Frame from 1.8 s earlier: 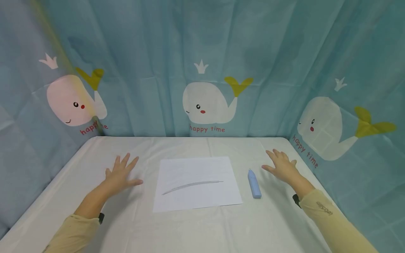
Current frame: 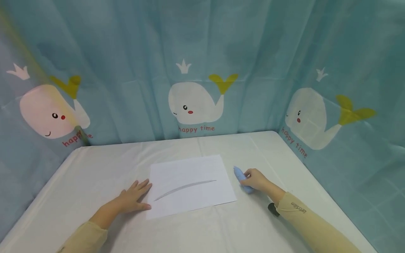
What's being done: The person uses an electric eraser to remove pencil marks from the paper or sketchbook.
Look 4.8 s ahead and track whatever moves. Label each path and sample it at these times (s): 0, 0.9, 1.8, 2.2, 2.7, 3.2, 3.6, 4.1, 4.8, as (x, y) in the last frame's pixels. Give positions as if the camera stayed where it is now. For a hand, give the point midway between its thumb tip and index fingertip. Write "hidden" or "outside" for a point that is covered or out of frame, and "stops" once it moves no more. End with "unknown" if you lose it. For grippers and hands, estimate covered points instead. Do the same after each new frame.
light blue electric eraser: (243, 180) (242, 161) (224, 161) (221, 159) (231, 163) (231, 166) stops
right hand: (240, 182) (243, 158) (222, 156) (219, 158) (219, 164) (220, 170) stops

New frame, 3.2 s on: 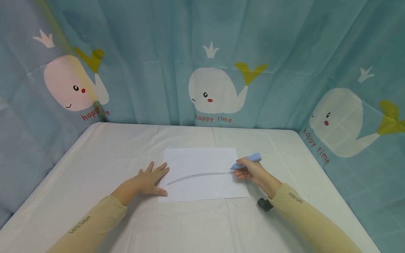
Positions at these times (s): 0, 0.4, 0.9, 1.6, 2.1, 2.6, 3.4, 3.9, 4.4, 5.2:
light blue electric eraser: (246, 162) (244, 163) (244, 162) (244, 161) (242, 163) (242, 162) (241, 162) (241, 161) (240, 163) (238, 163)

